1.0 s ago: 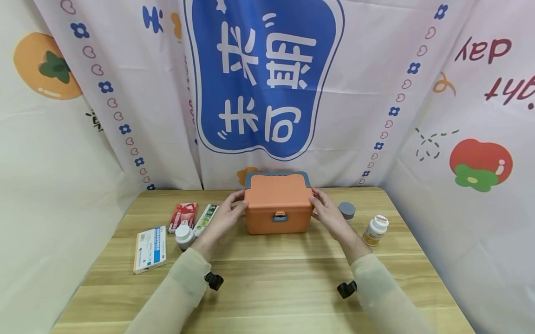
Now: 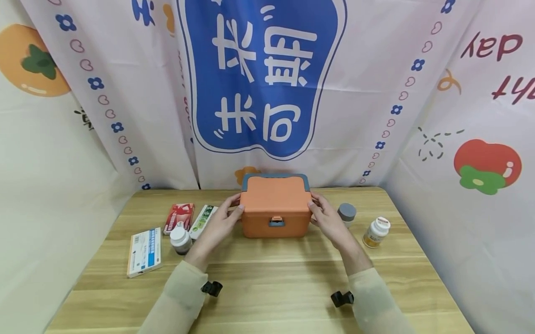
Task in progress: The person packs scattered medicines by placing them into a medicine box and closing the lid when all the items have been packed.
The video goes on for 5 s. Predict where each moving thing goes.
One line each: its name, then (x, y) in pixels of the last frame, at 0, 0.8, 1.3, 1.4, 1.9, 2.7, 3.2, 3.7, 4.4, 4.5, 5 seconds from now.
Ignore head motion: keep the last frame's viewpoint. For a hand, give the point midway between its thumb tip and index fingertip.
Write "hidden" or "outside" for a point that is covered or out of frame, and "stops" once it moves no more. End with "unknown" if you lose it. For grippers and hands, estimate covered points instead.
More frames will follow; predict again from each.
orange medicine box with hinged lid: (275, 207) (274, 213) (274, 214) (274, 214) (274, 215) (274, 217) (273, 218) (274, 223) stops
left hand: (236, 199) (234, 209) (233, 213) (233, 214) (233, 216) (232, 211) (230, 209) (229, 205) (228, 201) stops
right hand: (302, 196) (301, 207) (301, 213) (301, 213) (302, 213) (304, 210) (304, 208) (306, 206) (308, 200) stops

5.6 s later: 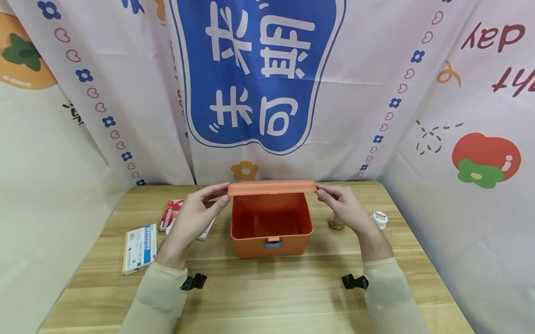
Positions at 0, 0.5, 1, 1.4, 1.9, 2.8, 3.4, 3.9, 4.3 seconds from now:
orange medicine box with hinged lid: (272, 221) (272, 218) (272, 215) (272, 212) (271, 209) (272, 207) (271, 214) stops
left hand: (222, 190) (222, 182) (222, 175) (222, 174) (223, 169) (223, 165) (219, 167) (221, 170) (223, 174)
right hand: (308, 188) (306, 179) (303, 173) (303, 169) (301, 165) (299, 161) (302, 162) (302, 164) (300, 169)

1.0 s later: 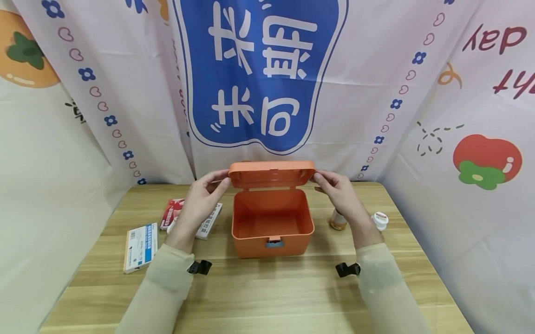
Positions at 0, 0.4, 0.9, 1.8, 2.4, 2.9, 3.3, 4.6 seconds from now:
right hand: (304, 173) (304, 169) (302, 165) (300, 161) (303, 162) (303, 164) (301, 169) (297, 180)

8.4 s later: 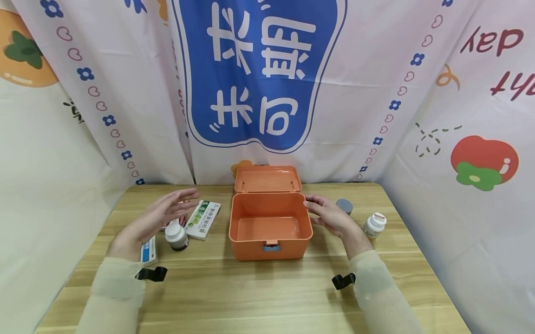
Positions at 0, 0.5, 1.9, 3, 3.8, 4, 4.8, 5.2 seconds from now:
white-capped pill bottle with dark label: (177, 237) (177, 237) (177, 236) (180, 235) (193, 221) (197, 218) (217, 202) (232, 199)
left hand: (182, 192) (171, 201) (172, 231) (174, 228) (186, 215) (190, 211) (210, 194) (224, 192)

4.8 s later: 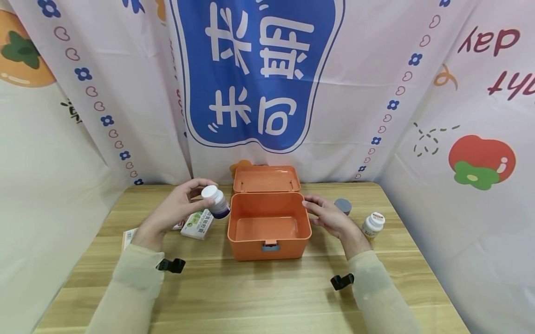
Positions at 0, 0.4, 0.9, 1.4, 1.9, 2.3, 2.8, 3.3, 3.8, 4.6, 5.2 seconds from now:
white-capped pill bottle with dark label: (216, 202) (231, 199) (246, 202) (253, 205) (259, 212) (262, 217) (261, 222) stops
left hand: (209, 194) (223, 192) (239, 195) (249, 198) (255, 207) (259, 214) (257, 220) (258, 221) (259, 212) (245, 199) (224, 191)

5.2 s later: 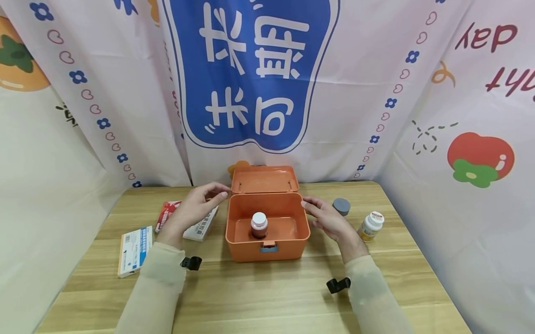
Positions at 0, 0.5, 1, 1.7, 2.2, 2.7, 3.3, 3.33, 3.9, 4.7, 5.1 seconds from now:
white and green medicine carton: (201, 225) (201, 225) (201, 225) (205, 220) (206, 220) (208, 217) (215, 208) (215, 207) (226, 197) (257, 195) (261, 196)
left hand: (222, 192) (215, 197) (210, 200) (207, 206) (206, 211) (207, 207) (210, 196) (211, 195) (217, 186) (240, 185) (245, 184)

